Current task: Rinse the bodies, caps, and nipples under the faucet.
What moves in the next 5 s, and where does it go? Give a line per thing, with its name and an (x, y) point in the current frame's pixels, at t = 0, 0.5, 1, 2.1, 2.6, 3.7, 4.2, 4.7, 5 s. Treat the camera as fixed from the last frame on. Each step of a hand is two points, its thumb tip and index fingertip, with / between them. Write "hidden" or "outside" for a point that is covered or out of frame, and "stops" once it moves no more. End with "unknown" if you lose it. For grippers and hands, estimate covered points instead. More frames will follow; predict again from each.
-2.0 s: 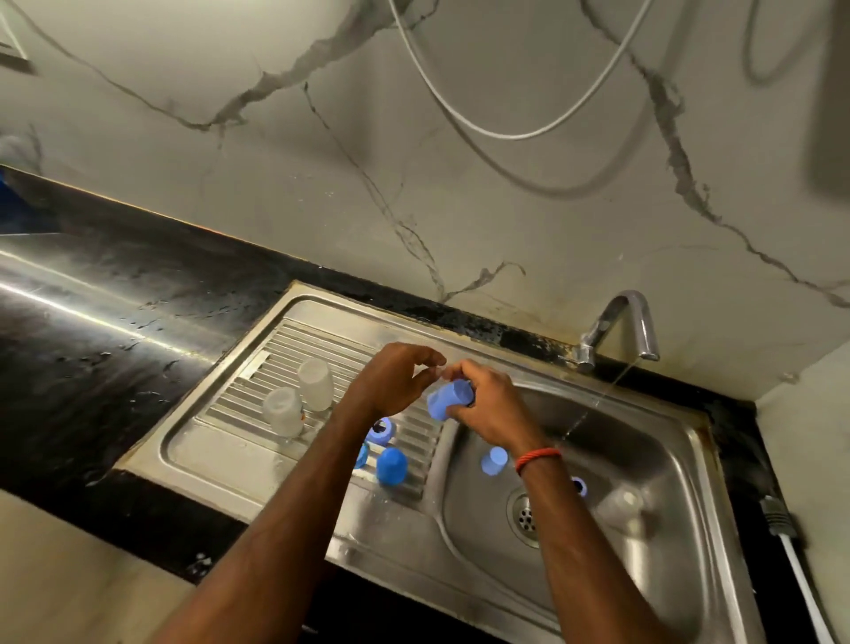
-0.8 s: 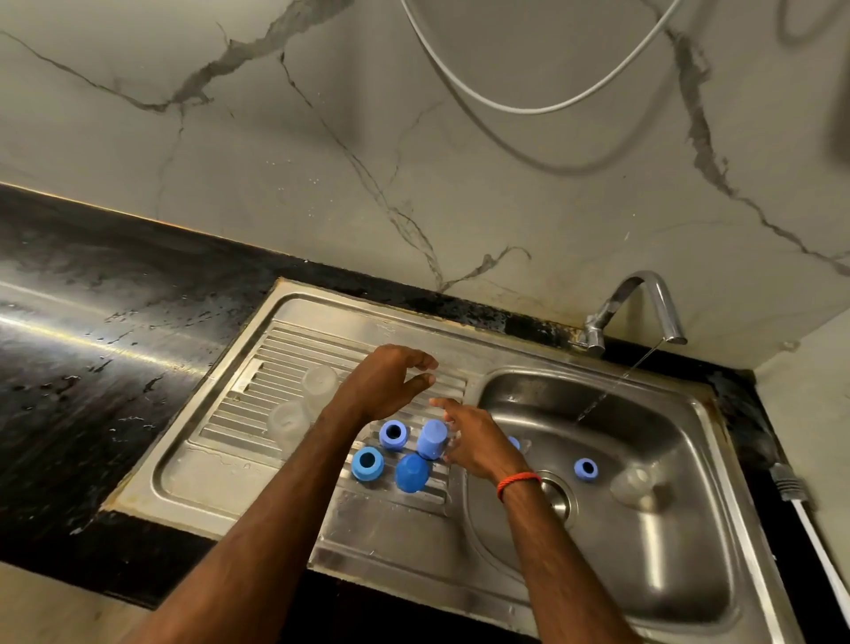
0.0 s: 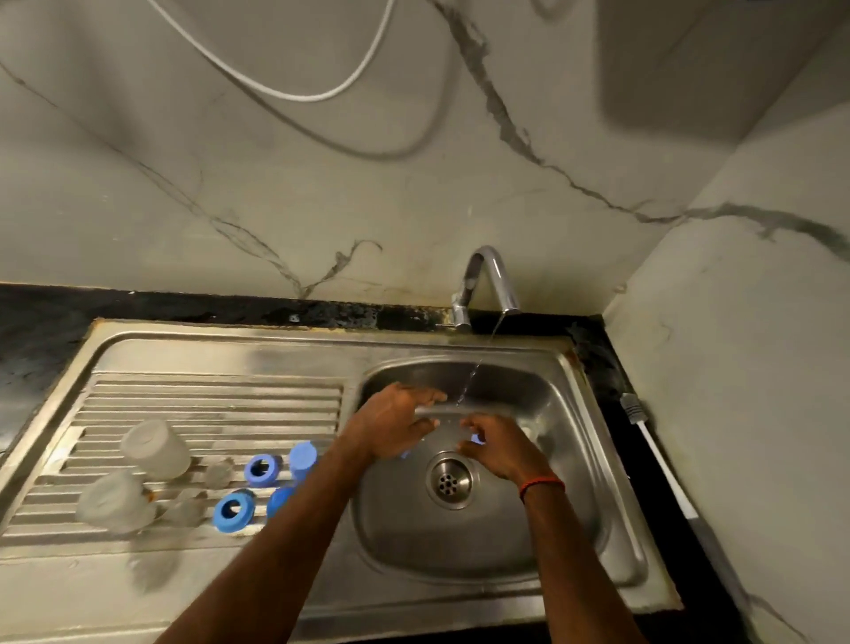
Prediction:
translucent baby bottle body: (530, 432) hidden hidden (475, 373) (482, 369) (474, 372) (467, 360) (474, 374) (477, 353)
left hand: (435, 421)/(442, 397) (494, 414)/(499, 382) (487, 411)/(489, 381) (448, 382)/(443, 357) (446, 377)/(444, 355) (451, 375)/(448, 355) (457, 372)/(453, 348) (471, 338)/(490, 352) (465, 336)/(474, 348)
right hand: (457, 446)/(462, 424) (495, 434)/(504, 428) (524, 428)/(517, 419) (477, 362)/(486, 345) (479, 359)/(490, 343) (478, 362)/(488, 340) (482, 347)/(492, 333) (487, 341)/(478, 354) (496, 327)/(486, 325)

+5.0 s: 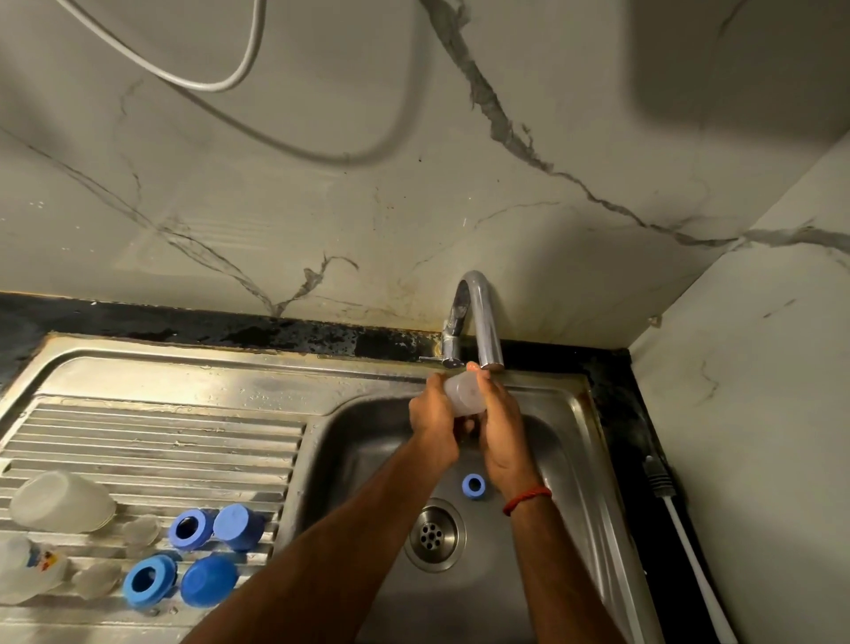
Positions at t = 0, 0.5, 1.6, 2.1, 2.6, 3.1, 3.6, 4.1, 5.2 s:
translucent baby bottle body: (464, 393) (478, 389) (455, 409) (460, 416) (468, 403) (471, 407) (466, 410) (469, 488) (302, 432)
left hand: (446, 376)/(458, 389) (460, 359)/(464, 383) (435, 348)/(450, 361) (400, 358)/(426, 375) (417, 366)/(434, 382) (414, 374)/(429, 393) (429, 385)/(433, 395) (457, 459)/(462, 470) (257, 440)/(258, 453)
right hand: (479, 373)/(470, 367) (506, 363)/(493, 370) (452, 406)/(456, 386) (451, 429)/(469, 396) (457, 418)/(479, 380) (460, 421)/(479, 385) (458, 425)/(475, 384) (466, 454)/(465, 485) (278, 466)/(275, 395)

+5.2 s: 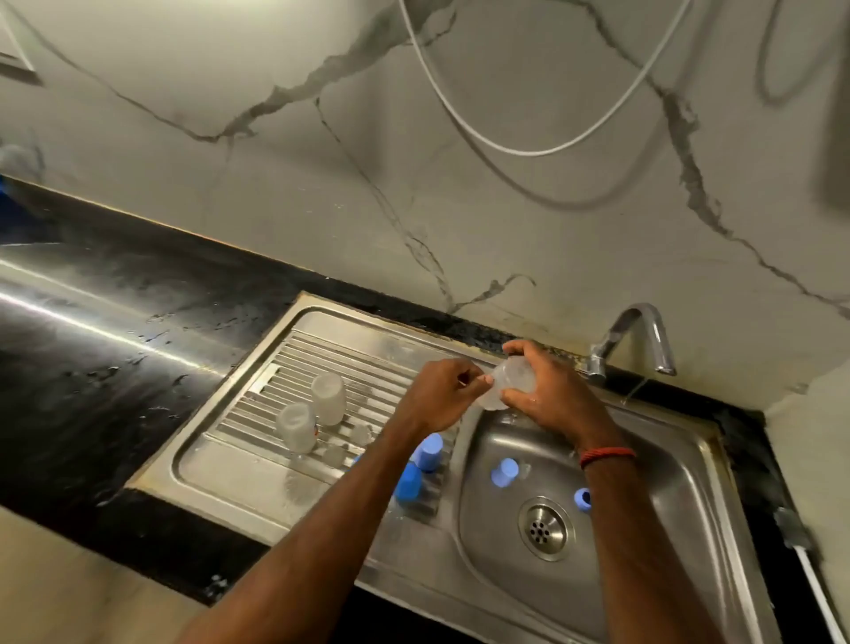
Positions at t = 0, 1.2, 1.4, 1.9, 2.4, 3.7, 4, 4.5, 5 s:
translucent baby bottle body: (509, 382) (357, 378) stops
clear bottle nipple: (523, 470) (523, 470) (523, 470) (523, 470) (523, 470) hidden (555, 436) (616, 403) (622, 394)
left hand: (489, 376)/(480, 388) (337, 328)/(339, 328) (339, 327)/(340, 326) (407, 318)/(406, 305) (522, 391)/(525, 378) (542, 431)/(543, 417) (557, 429)/(550, 415) (617, 403)/(626, 415) (622, 389)/(625, 407)
right hand: (502, 396)/(504, 350) (354, 391)/(348, 346) (355, 394)/(353, 336) (420, 369)/(424, 326) (521, 413)/(524, 394) (527, 474)/(525, 480) (561, 439)/(560, 442) (628, 386)/(622, 398) (642, 388)/(626, 385)

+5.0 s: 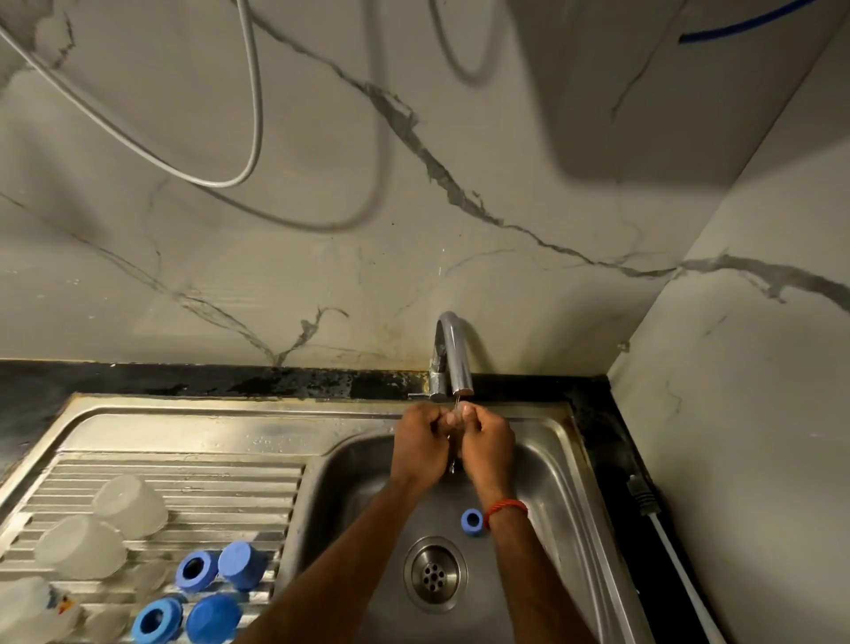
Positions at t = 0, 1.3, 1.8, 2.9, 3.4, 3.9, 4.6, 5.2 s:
clear bottle nipple: (453, 418) (461, 408) (451, 416) (457, 430) (450, 460) (429, 480) (277, 477) (177, 507)
left hand: (448, 414)/(454, 435) (430, 414)/(436, 414) (442, 420)/(450, 415) (422, 405)/(429, 417) (414, 444)/(417, 461) (391, 484)/(392, 480) (253, 495)/(254, 477) (103, 478)/(111, 462)
right hand: (470, 406)/(458, 405) (450, 422)/(453, 400) (445, 425)/(440, 399) (447, 427)/(455, 419) (426, 460)/(440, 453) (428, 481)/(416, 470) (267, 487)/(264, 468) (168, 507)/(163, 496)

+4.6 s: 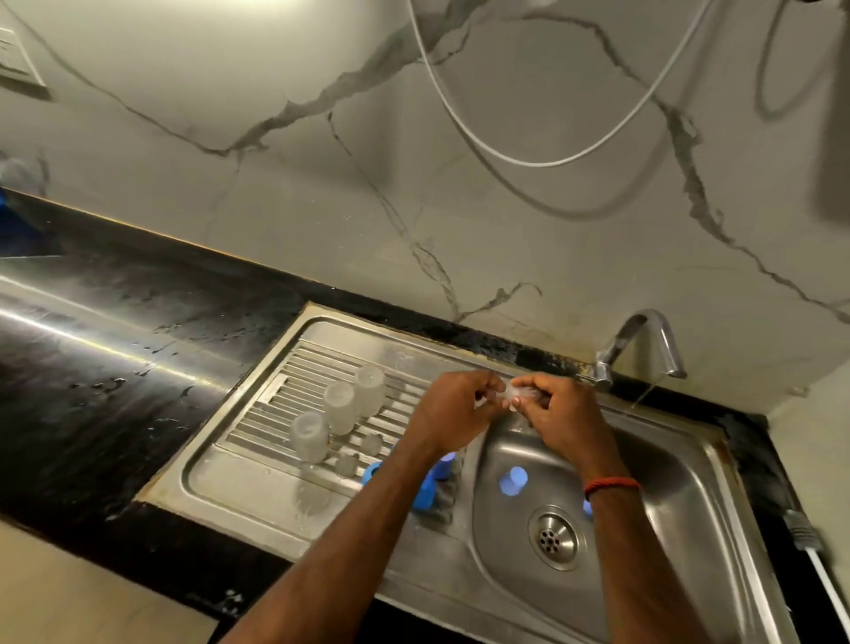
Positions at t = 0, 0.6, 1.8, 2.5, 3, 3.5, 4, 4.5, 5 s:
translucent baby bottle body: (369, 390) hidden hidden (400, 370) (403, 364) (377, 379) (373, 382) (371, 382) (366, 386)
clear bottle nipple: (517, 394) (410, 400) (389, 424) stops
left hand: (507, 399)/(502, 388) (395, 357)/(393, 349) (407, 355)/(403, 345) (427, 339)/(423, 325) (411, 377)/(429, 347) (381, 389)/(397, 358) (382, 388)/(394, 359) (374, 389)/(386, 364) (388, 388)/(391, 363)
right hand: (517, 397)/(512, 383) (412, 396)/(407, 387) (440, 393)/(431, 386) (505, 417)/(502, 409) (512, 417)/(508, 408) (478, 409)/(475, 401) (477, 415)/(475, 407) stops

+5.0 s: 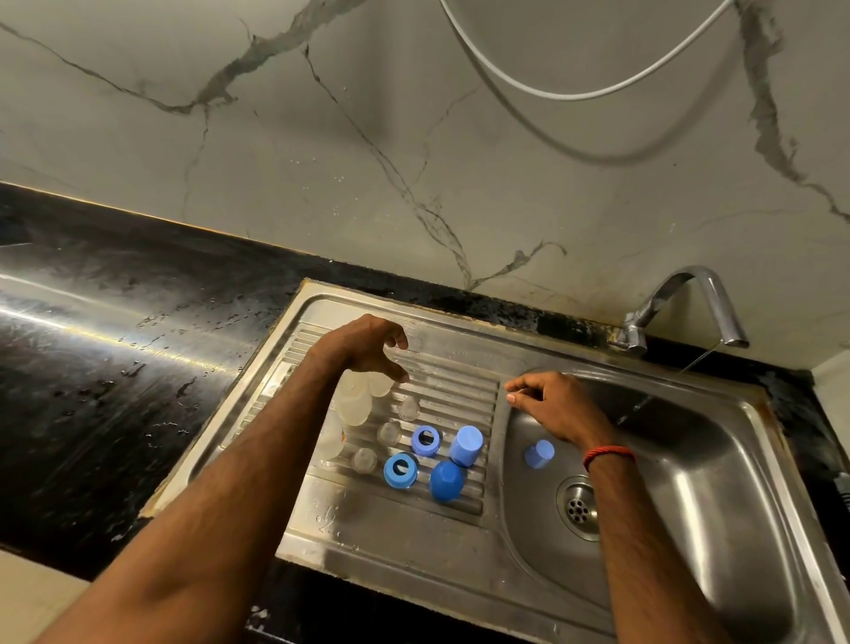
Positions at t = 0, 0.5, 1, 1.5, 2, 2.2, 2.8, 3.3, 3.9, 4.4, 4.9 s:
light blue screw ring: (622, 470) (622, 470) (622, 470) (622, 470) (634, 446) (661, 395) (677, 354) (693, 361) (682, 373) stops
left hand: (404, 373)/(405, 344) (478, 359)/(480, 324) (599, 432)/(606, 400) (622, 449)/(626, 421) (632, 442)/(633, 425) (655, 394)/(658, 403) (649, 358)/(673, 371) (658, 347)/(677, 367) (657, 352)/(687, 364) (666, 358)/(690, 364) (668, 361)/(683, 361)
right hand: (513, 398)/(507, 389) (541, 399)/(537, 391) (610, 449)/(610, 451) (601, 475)/(601, 448) (621, 447)/(620, 436) (648, 400)/(647, 380) (671, 362)/(667, 351) (671, 352)/(670, 355) (686, 385)/(670, 370) (684, 388)/(682, 357) (677, 386)/(687, 351)

